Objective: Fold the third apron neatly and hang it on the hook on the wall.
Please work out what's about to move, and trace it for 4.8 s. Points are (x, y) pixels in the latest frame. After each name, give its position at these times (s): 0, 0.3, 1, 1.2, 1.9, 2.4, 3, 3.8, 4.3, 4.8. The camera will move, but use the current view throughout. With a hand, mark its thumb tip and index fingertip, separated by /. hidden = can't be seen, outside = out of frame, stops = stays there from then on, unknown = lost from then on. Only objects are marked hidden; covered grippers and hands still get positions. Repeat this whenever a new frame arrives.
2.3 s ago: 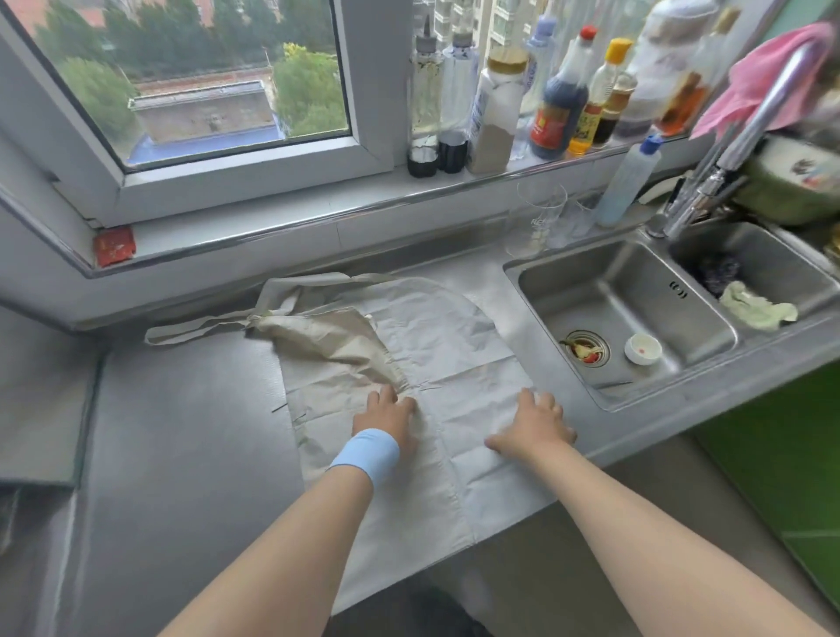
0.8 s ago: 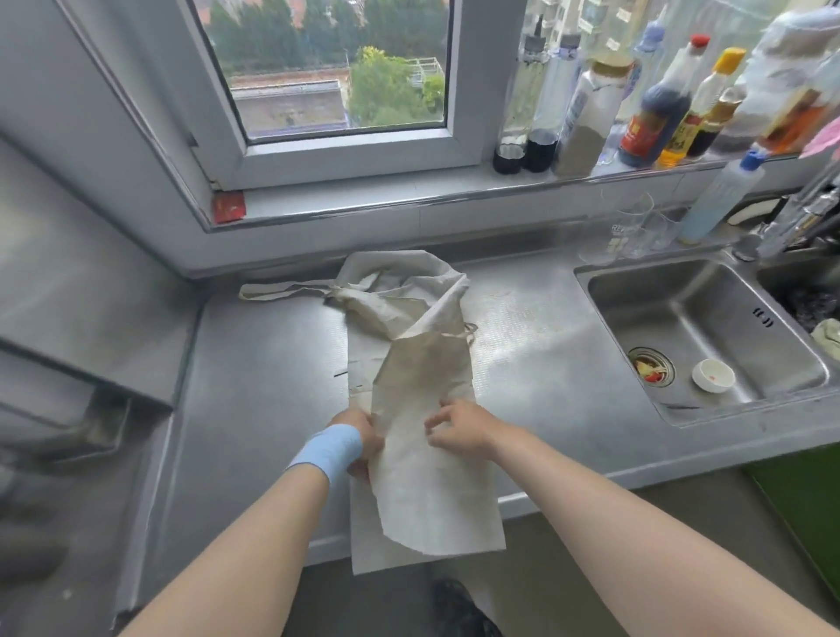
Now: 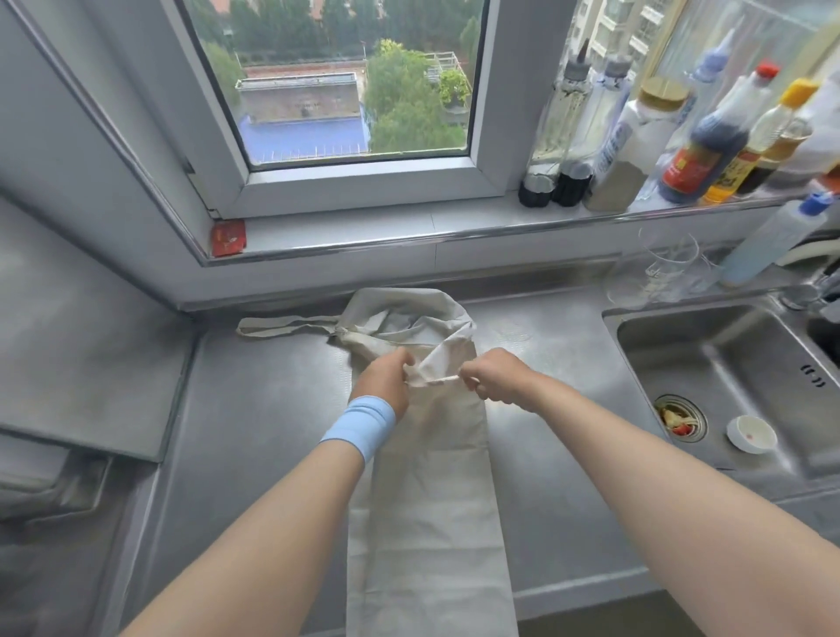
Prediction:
beige cooking apron: (423, 453) (418, 449) (413, 454) (417, 448) (424, 429) (418, 428) (425, 407) (426, 390) (434, 391) (421, 400)
left hand: (398, 382)/(413, 367) (386, 383)/(398, 370) (344, 345)/(353, 354) (318, 328)/(338, 332) (396, 426)/(414, 423) (394, 364)/(403, 353) (421, 320)/(438, 317) (439, 286)/(430, 295) (392, 269)/(408, 264) (333, 360)/(347, 358)
right hand: (467, 376)/(475, 388) (429, 342)/(443, 357) (407, 322)/(407, 333) (418, 385)/(402, 346) (424, 339)/(421, 347) (443, 336)/(420, 322) (479, 326)/(475, 307) (453, 328)/(452, 319) (482, 322)/(480, 310) (360, 325)/(365, 314)

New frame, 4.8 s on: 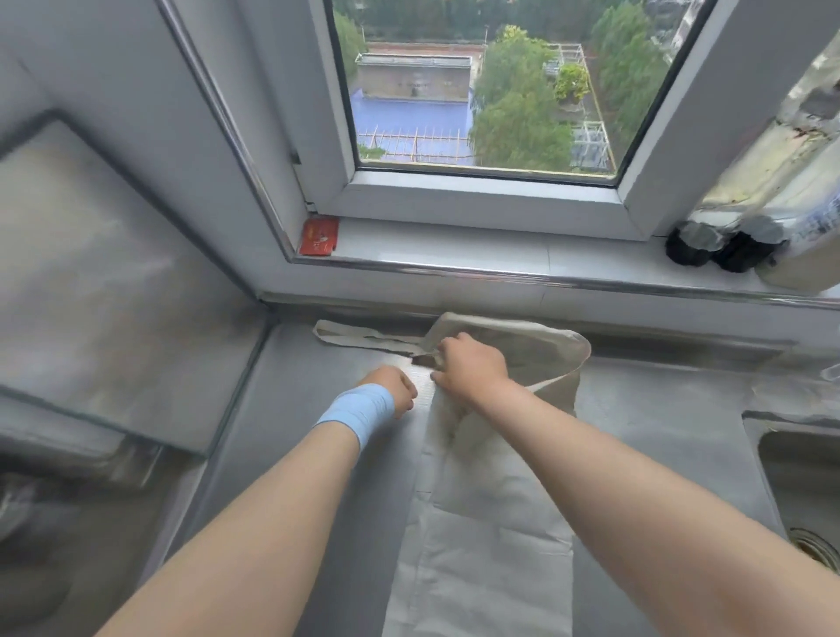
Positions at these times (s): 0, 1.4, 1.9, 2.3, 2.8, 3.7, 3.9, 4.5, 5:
beige cooking apron: (488, 473) (439, 463) (424, 476) (428, 482) (423, 475) (425, 578) (425, 583) (417, 634) outside
left hand: (399, 398)/(415, 400) (398, 463)/(408, 442) (357, 407)/(350, 383) (410, 411)/(398, 401) (383, 426)/(400, 403) outside outside outside outside
right hand: (437, 364)/(444, 350) (443, 252)/(446, 264) (415, 365)/(410, 373) (430, 440)/(417, 392) (428, 463)/(418, 422) outside outside outside outside

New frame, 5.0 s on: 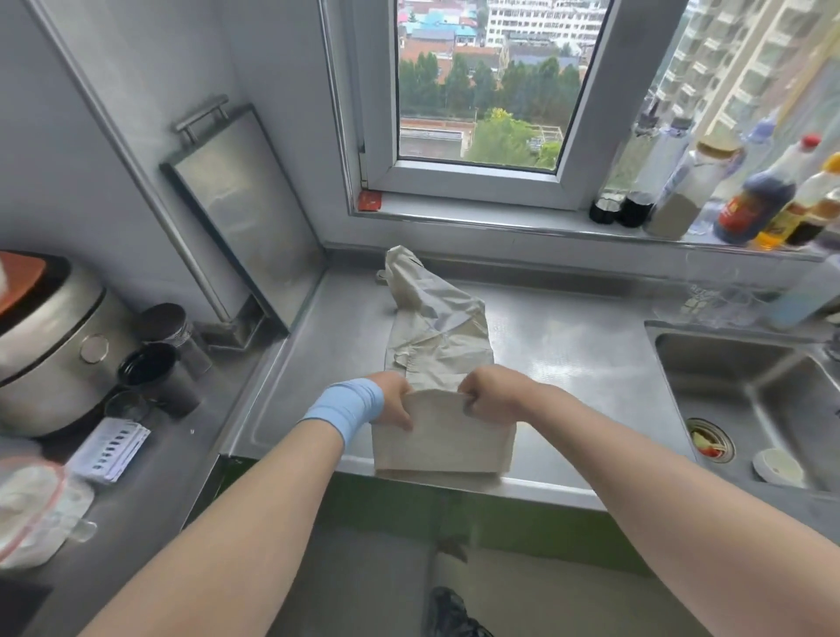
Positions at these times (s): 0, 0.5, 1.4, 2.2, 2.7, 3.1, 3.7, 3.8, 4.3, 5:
beige cooking apron: (441, 381) (442, 346) (441, 347) (445, 392) (442, 360) (442, 359) (441, 334) (443, 333) (445, 342) (465, 334)
left hand: (415, 427)/(409, 415) (420, 338)/(425, 319) (424, 429)/(430, 398) (418, 386)/(422, 368) (408, 272)/(415, 267) (423, 289)/(407, 295) (407, 264)/(426, 257) (403, 262)/(417, 250) (404, 306)/(410, 304) (502, 278)/(489, 293)
right hand: (480, 403)/(487, 404) (472, 331)/(469, 337) (466, 430)/(458, 402) (467, 383)/(460, 385) (474, 303)/(479, 311) (461, 318)/(459, 311) (454, 289)/(450, 280) (465, 280)/(461, 267) (470, 283)/(484, 279) (505, 298)/(499, 298)

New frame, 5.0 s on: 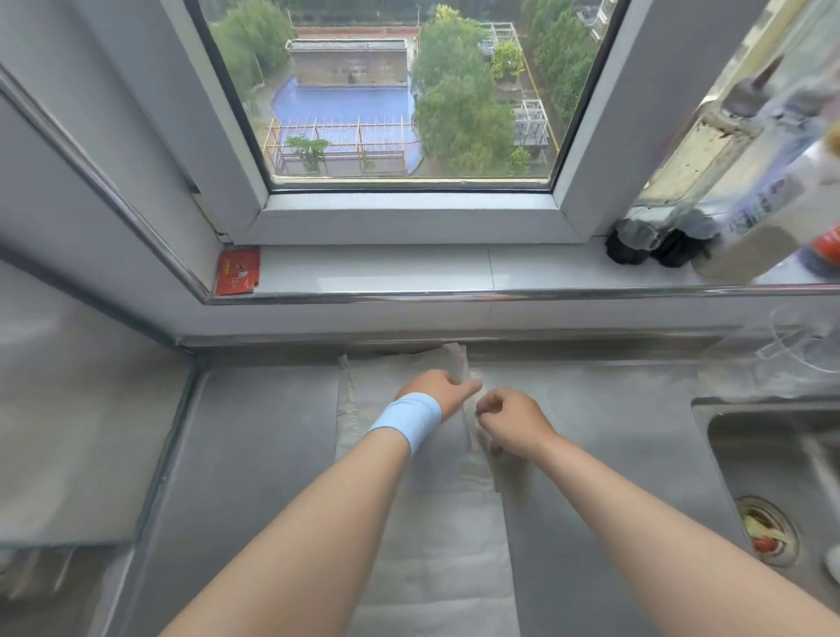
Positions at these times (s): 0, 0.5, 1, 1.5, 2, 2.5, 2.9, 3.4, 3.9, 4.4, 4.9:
beige cooking apron: (430, 496) (434, 488) (420, 495) (405, 494) (394, 530) (383, 563) (381, 577) (371, 597) outside (369, 588) (372, 566)
left hand: (480, 383)/(460, 403) (442, 371)/(458, 372) (354, 417)/(352, 410) (341, 427)/(332, 439) (338, 478)/(341, 459) (297, 604)/(302, 559) outside/(378, 629) outside outside (286, 535)/(297, 508) (342, 538)/(336, 486)
right hand: (487, 417)/(478, 413) (477, 427)/(487, 402) (360, 376)/(371, 379) (347, 371)/(337, 374) (403, 453)/(387, 459) (442, 614)/(429, 564) outside outside outside (414, 496)/(407, 491) (398, 480)/(392, 474)

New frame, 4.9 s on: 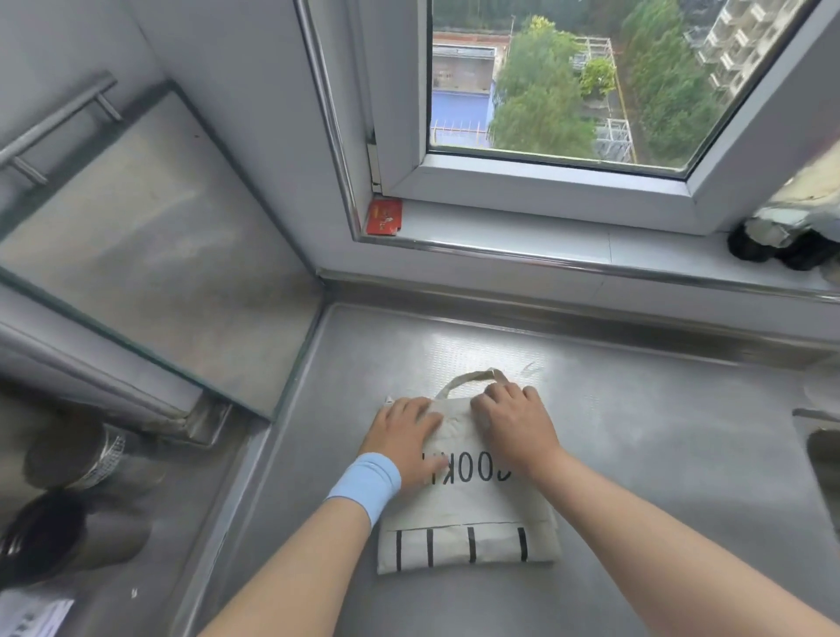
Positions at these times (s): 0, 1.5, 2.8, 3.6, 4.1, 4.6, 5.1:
beige cooking apron: (463, 483) (459, 479) (447, 493) (448, 475) (442, 478) (437, 460) (447, 453)
left hand: (443, 452)/(439, 411) (419, 438)/(422, 403) (394, 485)/(384, 482) (433, 471)/(441, 433) (401, 485)/(420, 471) (399, 466)/(391, 465) (414, 466)/(433, 458)
right hand: (493, 418)/(487, 413) (470, 425)/(461, 422) (501, 498)/(513, 495) (472, 487)/(470, 440) (472, 510)/(460, 472) (476, 452)/(486, 451) (491, 443)/(494, 439)

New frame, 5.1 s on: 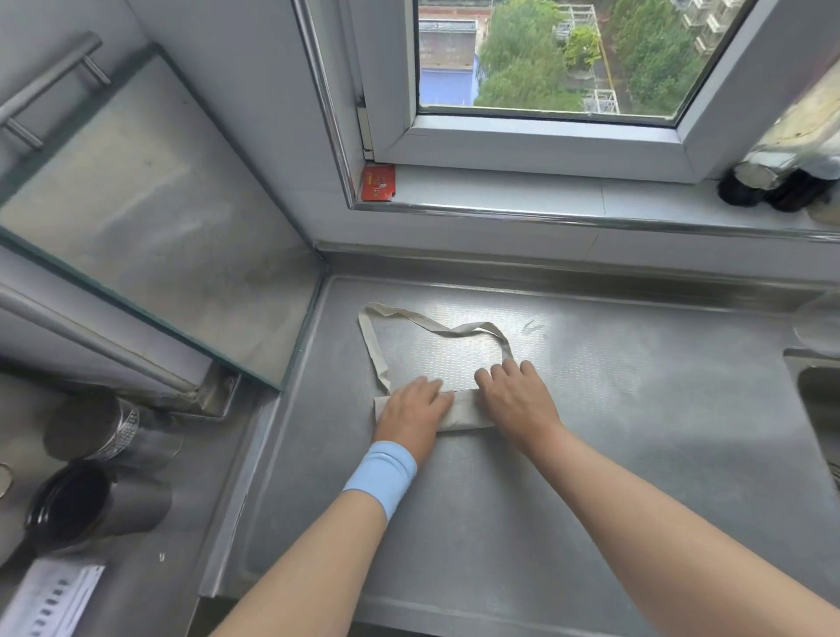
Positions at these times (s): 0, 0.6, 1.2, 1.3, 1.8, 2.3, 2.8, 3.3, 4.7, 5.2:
beige cooking apron: (454, 410) (451, 411) (448, 410) (452, 409) (446, 402) (453, 396) (451, 394) (447, 373) (353, 243) (353, 181)
left hand: (423, 423)/(441, 415) (424, 426)/(430, 393) (418, 426)/(410, 415) (417, 420)/(408, 415) (412, 400)/(410, 398) (423, 410)/(450, 388) (440, 414)/(447, 381) (427, 391)/(442, 385) (424, 288)/(430, 230) (436, 194)/(430, 159)
right hand: (496, 398)/(499, 394) (485, 407)/(473, 376) (497, 405)/(498, 418) (493, 403)/(504, 410) (480, 391)/(491, 396) (471, 383)/(454, 369) (482, 392)/(480, 391) (476, 368)/(472, 368) (331, 209)/(336, 207) (310, 101)/(319, 138)

